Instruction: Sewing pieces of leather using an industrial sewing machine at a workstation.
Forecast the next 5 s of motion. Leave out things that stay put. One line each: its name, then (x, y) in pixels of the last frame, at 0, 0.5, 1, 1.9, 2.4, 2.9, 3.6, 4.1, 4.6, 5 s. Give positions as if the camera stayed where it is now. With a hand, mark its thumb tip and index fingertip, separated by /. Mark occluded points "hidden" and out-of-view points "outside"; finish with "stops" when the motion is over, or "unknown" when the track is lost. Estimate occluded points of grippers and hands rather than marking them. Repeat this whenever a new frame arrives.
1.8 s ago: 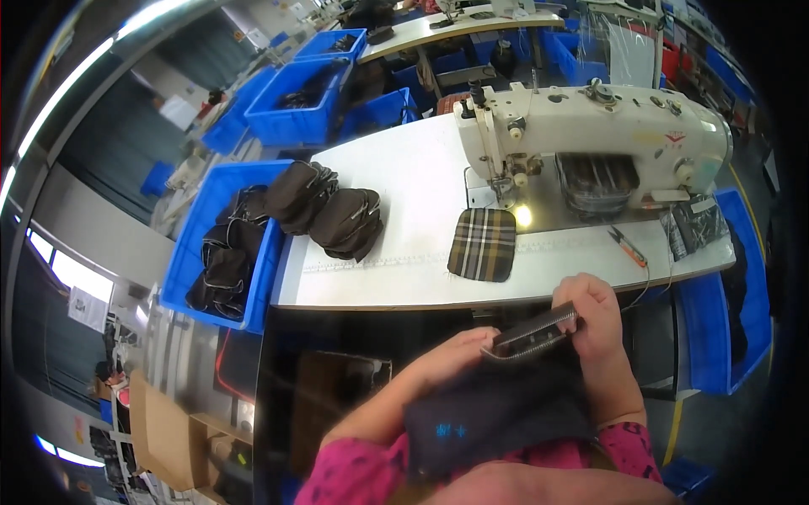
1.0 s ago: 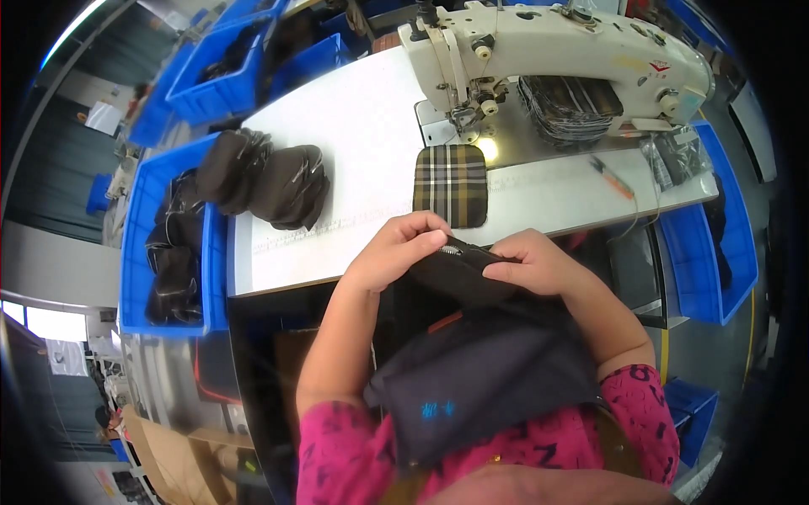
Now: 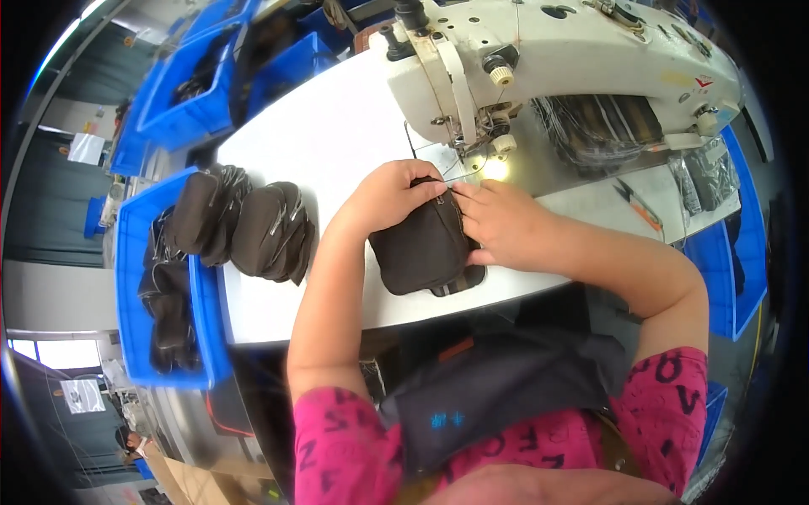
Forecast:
dark brown zippered pouch piece: (420, 242) (417, 244) (430, 250) (437, 251) (439, 252) (424, 209) (421, 185) (417, 183) (412, 174) (411, 173)
plaid fabric panel: (460, 268) (456, 270) (460, 284) hidden hidden (448, 234) (465, 207) hidden hidden hidden
left hand: (438, 195)/(435, 198) (442, 196)/(437, 192) (439, 200)/(432, 192) (446, 199)/(437, 190) (449, 198)/(439, 190) (430, 158)/(429, 137) (454, 204)/(454, 175) (459, 210)/(468, 181) (452, 193)/(459, 166) (449, 194)/(456, 167)
right hand: (468, 255)/(461, 216) (482, 248)/(465, 230) (498, 265)/(480, 242) (502, 274)/(500, 255) (505, 274)/(506, 258) (493, 218)/(476, 198) (486, 205)/(482, 195) (490, 225)/(493, 218) (478, 222)/(471, 195) (476, 222)/(472, 199)

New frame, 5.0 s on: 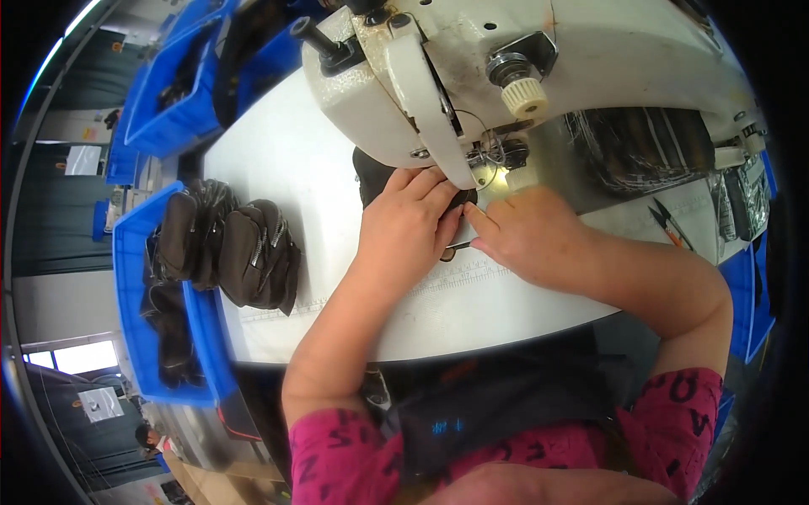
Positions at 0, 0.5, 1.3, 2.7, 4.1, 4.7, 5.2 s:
dark brown zippered pouch piece: (404, 186) (404, 168) (411, 161) (410, 165) (415, 185) (413, 187) (401, 193)
left hand: (451, 210)/(458, 177) (444, 188)/(431, 178) (431, 182)/(437, 167) (444, 193)/(441, 175) (444, 193)/(444, 185) (440, 185)/(441, 182) (452, 218)/(465, 196)
right hand: (483, 243)/(478, 214) (477, 188)/(480, 178) (474, 173)/(472, 165) (469, 182)/(475, 180) (500, 226)/(472, 205) (500, 228)/(471, 206) (503, 228)/(495, 220)

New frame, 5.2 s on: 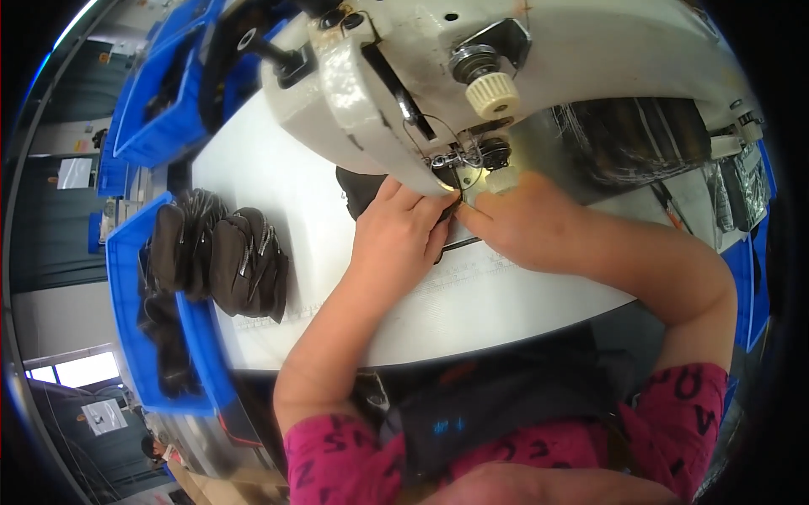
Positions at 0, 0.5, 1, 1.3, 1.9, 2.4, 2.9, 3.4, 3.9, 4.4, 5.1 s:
dark brown zippered pouch piece: (386, 196) (381, 189) (378, 171) (383, 165) (385, 173) (383, 173) (382, 176) (380, 184) (380, 183) (386, 184) (387, 199)
left hand: (439, 219)/(451, 196) (438, 206)/(447, 183) (423, 202)/(437, 178) (418, 192)/(439, 170) (433, 181)/(434, 174) (429, 200)/(443, 180) (423, 205)/(446, 183) (430, 208)/(448, 177) (395, 205)/(409, 171) (440, 183)/(432, 174) (438, 193)/(431, 184)
right hand: (491, 227)/(482, 219) (487, 212)/(480, 207) (475, 225)/(454, 208) (472, 226)/(450, 205) (469, 228)/(447, 209) (470, 231)/(450, 210) (464, 231)/(461, 222) (470, 227)/(466, 218) (460, 229)/(437, 205) (440, 250)/(424, 227) (458, 261)/(450, 243)

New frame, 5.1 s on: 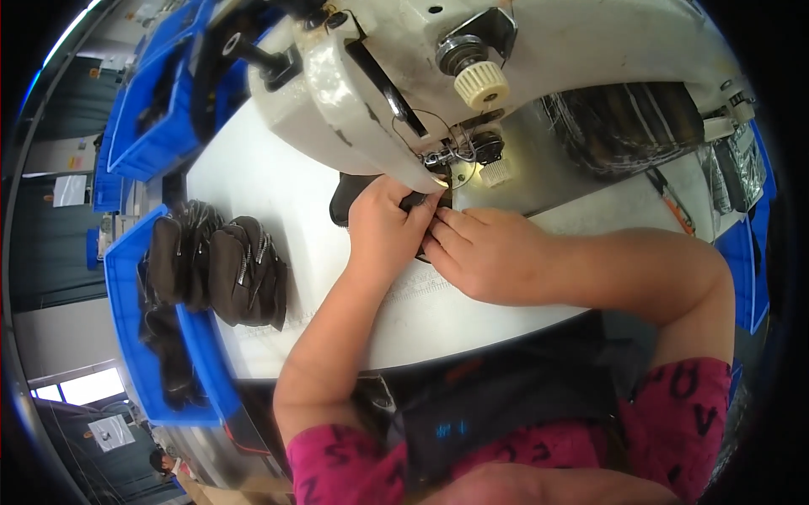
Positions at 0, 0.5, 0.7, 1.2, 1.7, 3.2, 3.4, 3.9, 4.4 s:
left hand: (433, 190)/(426, 182) (426, 195)/(434, 182) (426, 196)/(433, 186) (431, 213)/(439, 194) (432, 210)/(443, 170) (436, 209)/(442, 181) (413, 214)/(416, 184) (418, 193)/(407, 171) (426, 198)/(413, 196)
right hand: (456, 258)/(448, 240) (455, 246)/(455, 235) (456, 249)/(454, 240) (468, 254)/(468, 244) (469, 243)/(467, 233) (486, 240)/(477, 220) (489, 242)/(467, 212) (484, 241)/(474, 215) (484, 240)/(475, 220)

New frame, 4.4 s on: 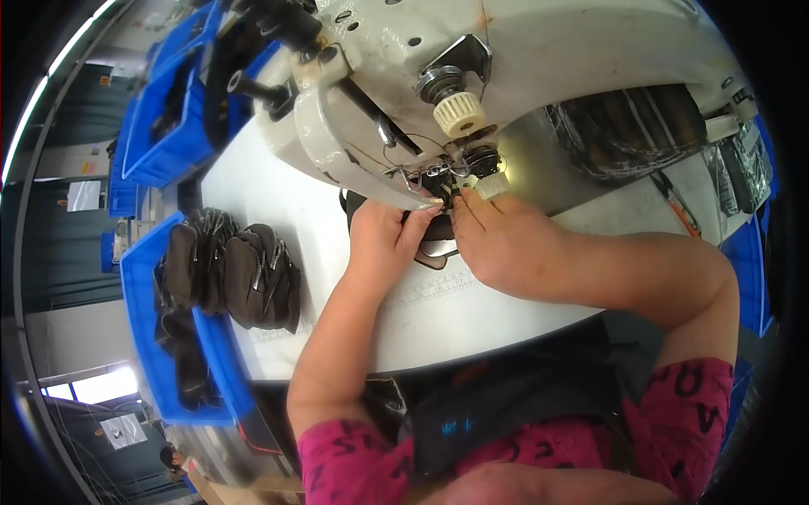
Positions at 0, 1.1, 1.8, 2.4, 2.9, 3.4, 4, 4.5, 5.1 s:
dark brown zippered pouch piece: (394, 212) (390, 216) (383, 211) (385, 206) (383, 201) (383, 202) (384, 207) (384, 203) (384, 199)
left hand: (434, 207)/(422, 205) (441, 227)/(454, 203) (441, 211)/(449, 179) (431, 199)/(426, 184) (434, 209)/(445, 187) (441, 212)/(448, 186) (436, 219)/(444, 200) (438, 213)/(442, 194) (430, 205)/(440, 191)
right hand: (492, 247)/(483, 227) (495, 265)/(489, 246) (486, 250)/(479, 233) (489, 250)/(467, 222) (490, 251)/(468, 223) (492, 251)/(472, 224) (489, 252)/(479, 231) (486, 244)/(479, 227) (483, 240)/(470, 219)

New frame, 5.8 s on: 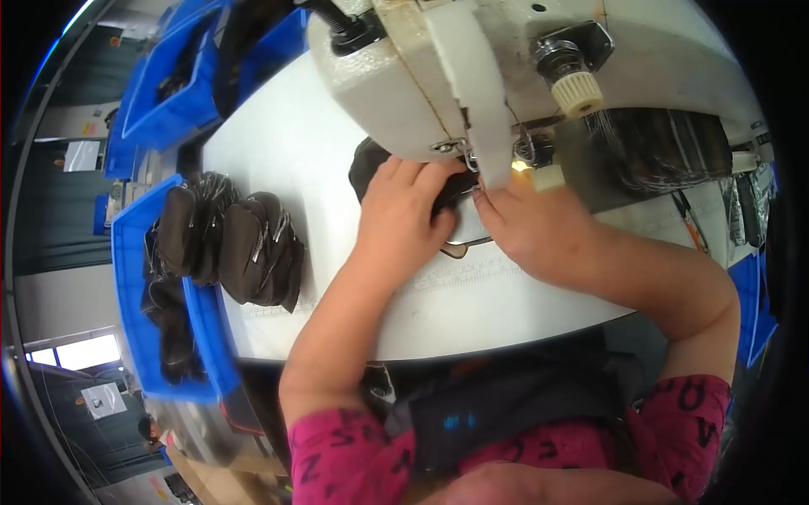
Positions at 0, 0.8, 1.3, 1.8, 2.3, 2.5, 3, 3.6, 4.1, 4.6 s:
left hand: (439, 202)/(457, 172) (454, 181)/(458, 167) (458, 191)/(467, 173) (452, 188)/(476, 170) (447, 194)/(473, 174) (451, 201)/(470, 178) (457, 196)/(467, 170) (456, 157)/(461, 155) (466, 177)/(453, 158) (456, 172)/(456, 158)
right hand: (507, 226)/(487, 195) (484, 244)/(465, 216) (485, 247)/(472, 220) (481, 246)/(468, 221) (493, 246)/(488, 234) (495, 245)/(488, 234) (494, 243)/(486, 232) (476, 219)/(470, 210) (463, 226)/(464, 221) (464, 234)/(464, 227)

